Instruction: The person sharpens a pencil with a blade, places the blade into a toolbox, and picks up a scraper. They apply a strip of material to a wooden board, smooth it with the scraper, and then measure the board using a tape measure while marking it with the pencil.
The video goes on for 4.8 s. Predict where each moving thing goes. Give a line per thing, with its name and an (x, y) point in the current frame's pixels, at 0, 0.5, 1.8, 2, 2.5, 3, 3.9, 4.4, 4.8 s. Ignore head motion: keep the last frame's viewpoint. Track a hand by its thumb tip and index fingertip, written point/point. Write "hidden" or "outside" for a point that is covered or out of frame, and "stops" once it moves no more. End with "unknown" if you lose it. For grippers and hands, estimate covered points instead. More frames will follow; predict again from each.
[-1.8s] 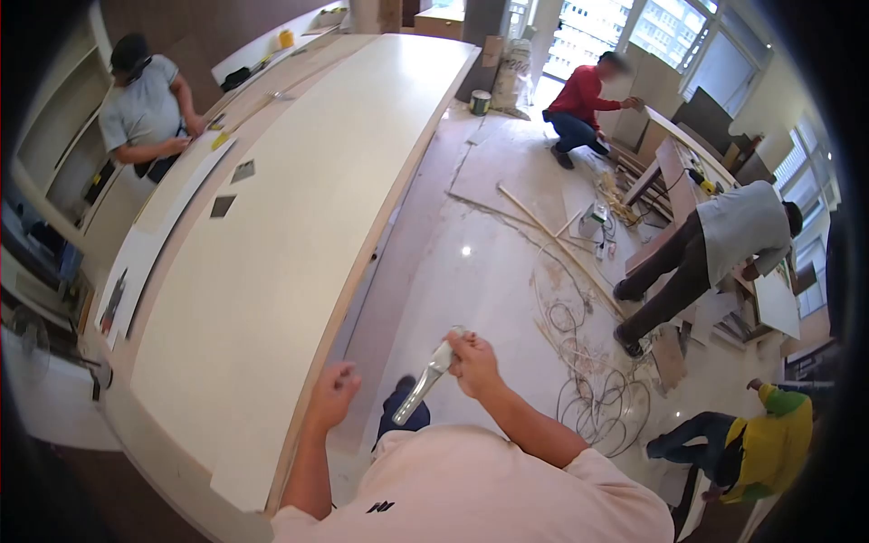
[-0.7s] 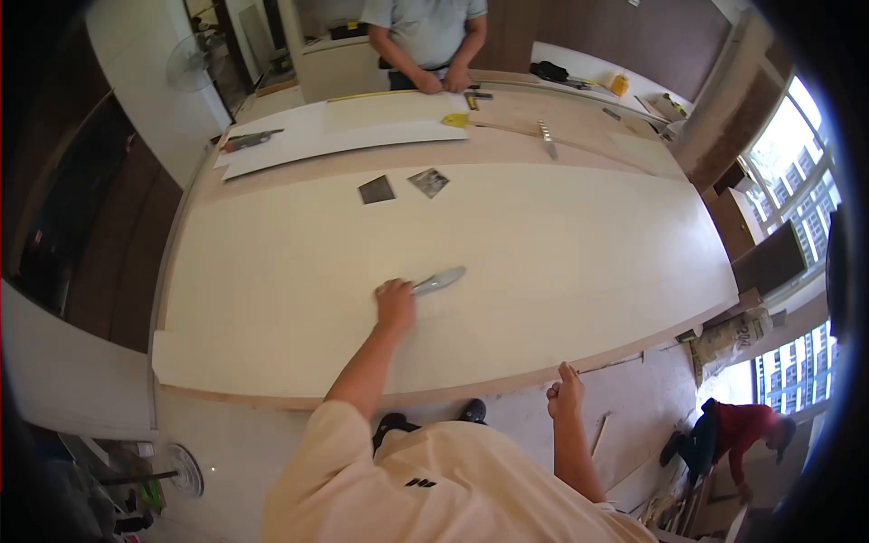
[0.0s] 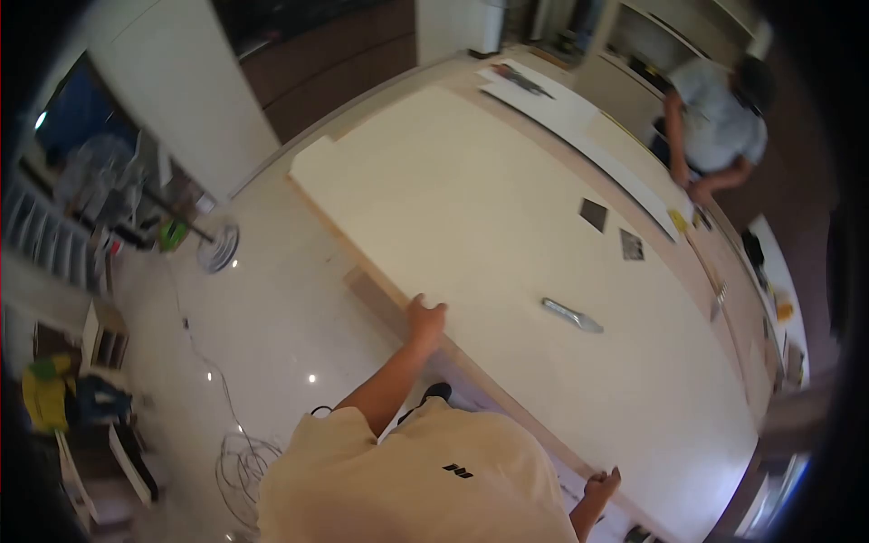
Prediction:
long narrow cream laminate strip: (509, 367) (509, 367) (509, 367) (509, 367) (545, 394) (559, 396) (580, 394) (565, 413) (565, 420)
left hand: (443, 306)/(423, 296) (441, 311)/(420, 305) (436, 303)/(432, 306) (438, 299)/(434, 301) (424, 297)/(431, 298) (432, 281)/(429, 281) (435, 263)/(432, 266) (422, 285)/(420, 272) (407, 311)/(408, 313)
right hand: (617, 469)/(613, 469) (591, 413)/(598, 411) (601, 419)/(604, 424) (611, 437)/(613, 443) (619, 471)/(624, 481) (624, 480)/(616, 487) (673, 469)/(672, 471) (624, 471)/(624, 475) (618, 492)/(613, 497)

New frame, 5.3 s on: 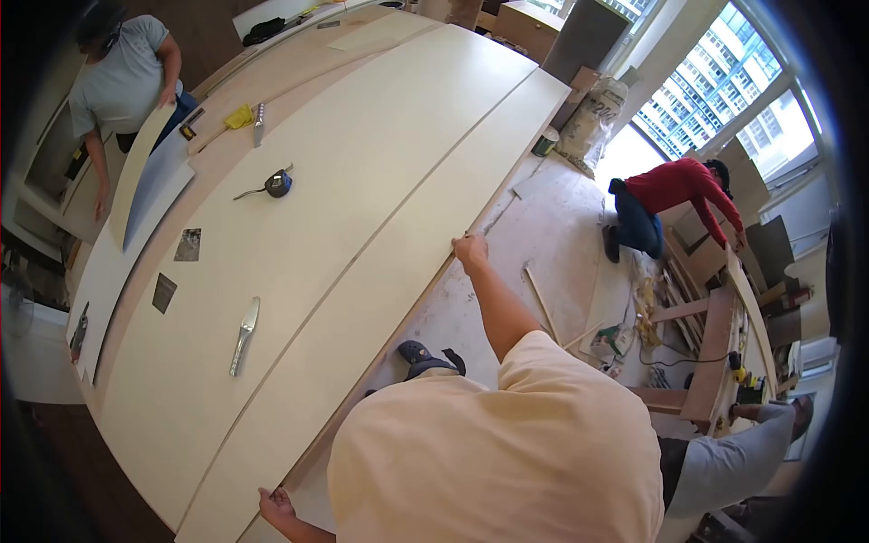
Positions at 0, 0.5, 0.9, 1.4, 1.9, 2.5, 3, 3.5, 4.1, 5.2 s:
long narrow cream laminate strip: (364, 315) (402, 218) stops
large cream laminate sheet: (272, 271) (272, 271) (224, 295) (248, 258) (268, 245) (248, 246) (242, 260) (394, 118) stops
blue and black tape measure: (278, 183) (278, 183) (278, 183) (278, 183) (278, 183) (278, 183) (278, 183) (274, 176) (287, 191) (435, 301)
left hand: (257, 488)/(265, 486) (250, 483)/(259, 485) (226, 416)/(232, 416) (225, 413)/(230, 408) (223, 414)/(226, 413) (225, 408)/(228, 406) (227, 410)/(230, 407) (359, 387)/(328, 380) (360, 380)/(328, 369) (400, 357)/(379, 331)
right hand: (452, 239)/(460, 243) (379, 228)/(382, 227) (359, 222)/(364, 225) (368, 237)/(367, 228) (359, 230)/(362, 232) (357, 222)/(362, 221) (356, 228)/(362, 230) (280, 191)/(276, 160) (290, 204)/(289, 186) (459, 323)/(443, 291)

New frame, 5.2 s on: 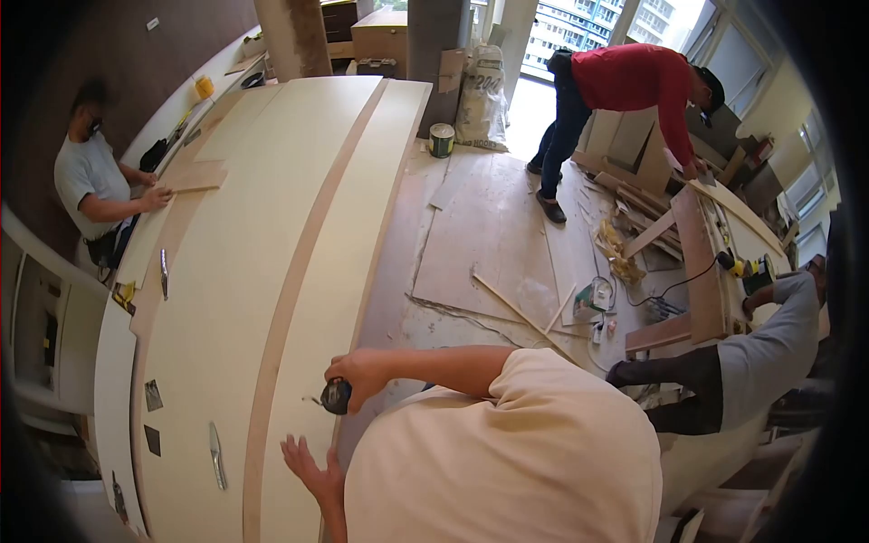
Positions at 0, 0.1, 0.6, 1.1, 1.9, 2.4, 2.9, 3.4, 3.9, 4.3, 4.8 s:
blue and black tape measure: (335, 395) (345, 397) (423, 309) (382, 328) hidden hidden (334, 354) stops
left hand: (331, 451)/(303, 437) (350, 422)/(320, 396) (436, 313)/(412, 290) (376, 336)/(375, 332) (341, 372)/(343, 381) (334, 366)/(335, 372) (329, 353)/(333, 362) (330, 334)/(335, 343) stops
right hand: (355, 413)/(336, 385) (364, 413)/(343, 389) (432, 304)/(420, 289) (405, 226)/(399, 231) (368, 223)/(366, 237) (386, 170)/(384, 175) (377, 198)/(380, 190) (389, 168)/(397, 156) (392, 162)/(396, 147) (395, 162)/(399, 147) (407, 101)/(407, 99)

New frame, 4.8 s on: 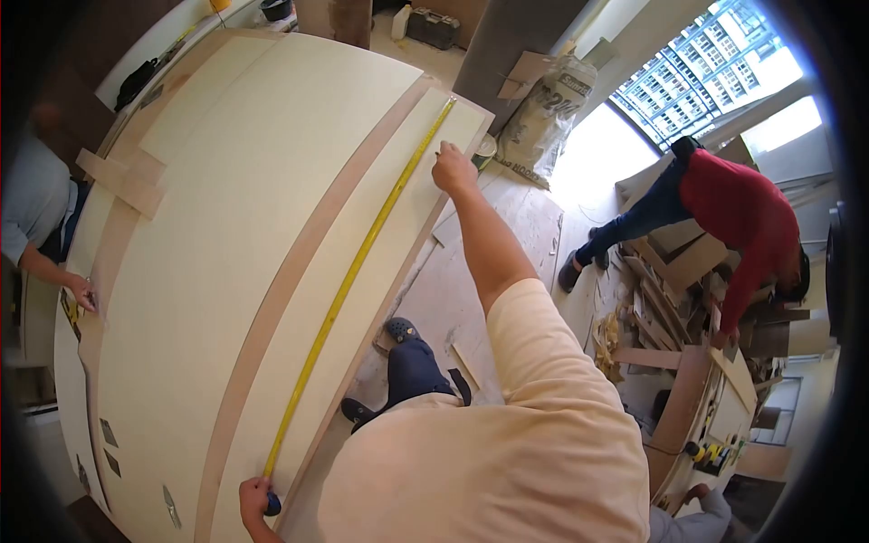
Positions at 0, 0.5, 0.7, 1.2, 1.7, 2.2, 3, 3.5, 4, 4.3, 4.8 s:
blue and black tape measure: (270, 502) (270, 484) (267, 490) (272, 490) (261, 487) (258, 474) (255, 485) (246, 467) stops
left hand: (265, 480)/(267, 488) (267, 481)/(270, 489) (265, 476)/(266, 485) (256, 470)/(260, 480) (255, 467)/(255, 481) (254, 471)/(255, 484) (257, 467)/(256, 481) (243, 466)/(249, 479) stops
right hand: (441, 159)/(443, 150) (449, 123)/(446, 110) (450, 126)/(444, 111) (452, 130)/(458, 127) (449, 137)/(448, 133) (442, 125)/(444, 106) (443, 134)/(439, 120) (426, 114)/(428, 98) stops

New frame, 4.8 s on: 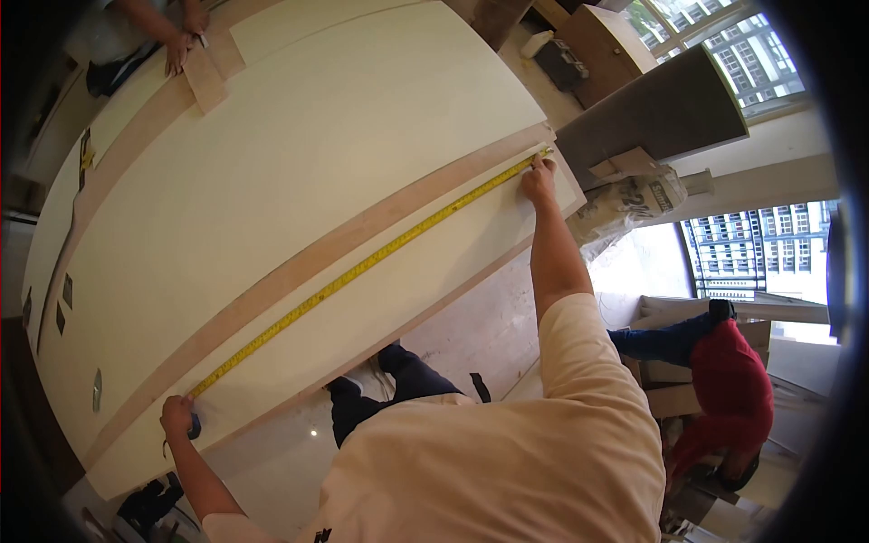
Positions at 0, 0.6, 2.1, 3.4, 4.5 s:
blue and black tape measure: (193, 425) (193, 420) (186, 417) (191, 406) (192, 408)
left hand: (187, 397)/(185, 410) (191, 395)/(187, 406) (186, 391)/(181, 402) (180, 398)/(182, 392) (180, 398)/(182, 393)
right hand: (530, 173)/(534, 152) (536, 170)/(541, 150) (520, 177)/(522, 156) (180, 384)/(184, 378) (185, 383)/(186, 376)

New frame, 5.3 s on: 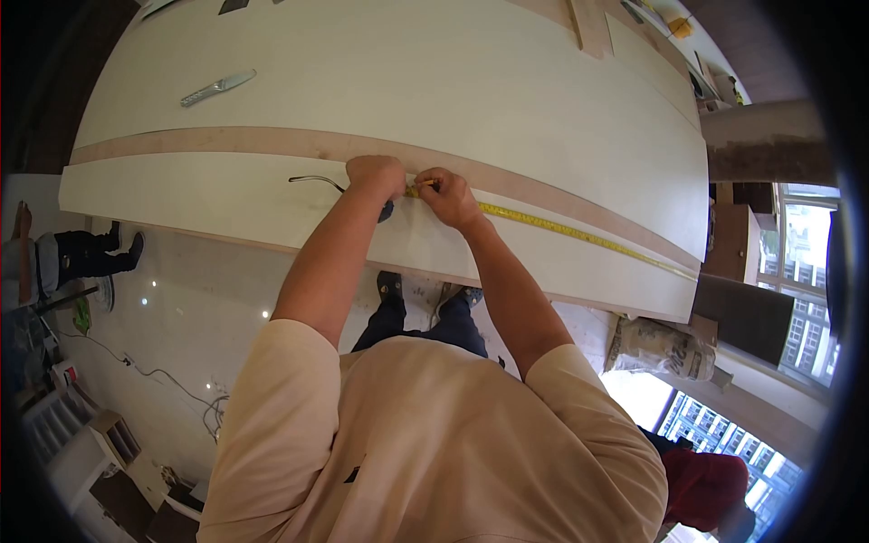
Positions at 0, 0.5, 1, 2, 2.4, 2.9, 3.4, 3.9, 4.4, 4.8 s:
short orange pencil: (425, 183) (426, 182) (431, 182) (431, 182) (428, 182) (427, 184) (428, 181) (426, 183) (498, 226) (536, 266)
right hand: (421, 186)/(421, 181) (422, 186)/(422, 182) (424, 185)/(424, 183) (424, 185)/(424, 183) (422, 186)/(422, 181) (421, 187)/(420, 182) (423, 184)/(421, 180) (421, 186)/(421, 183) (503, 214)/(496, 220) (543, 262)/(537, 255)

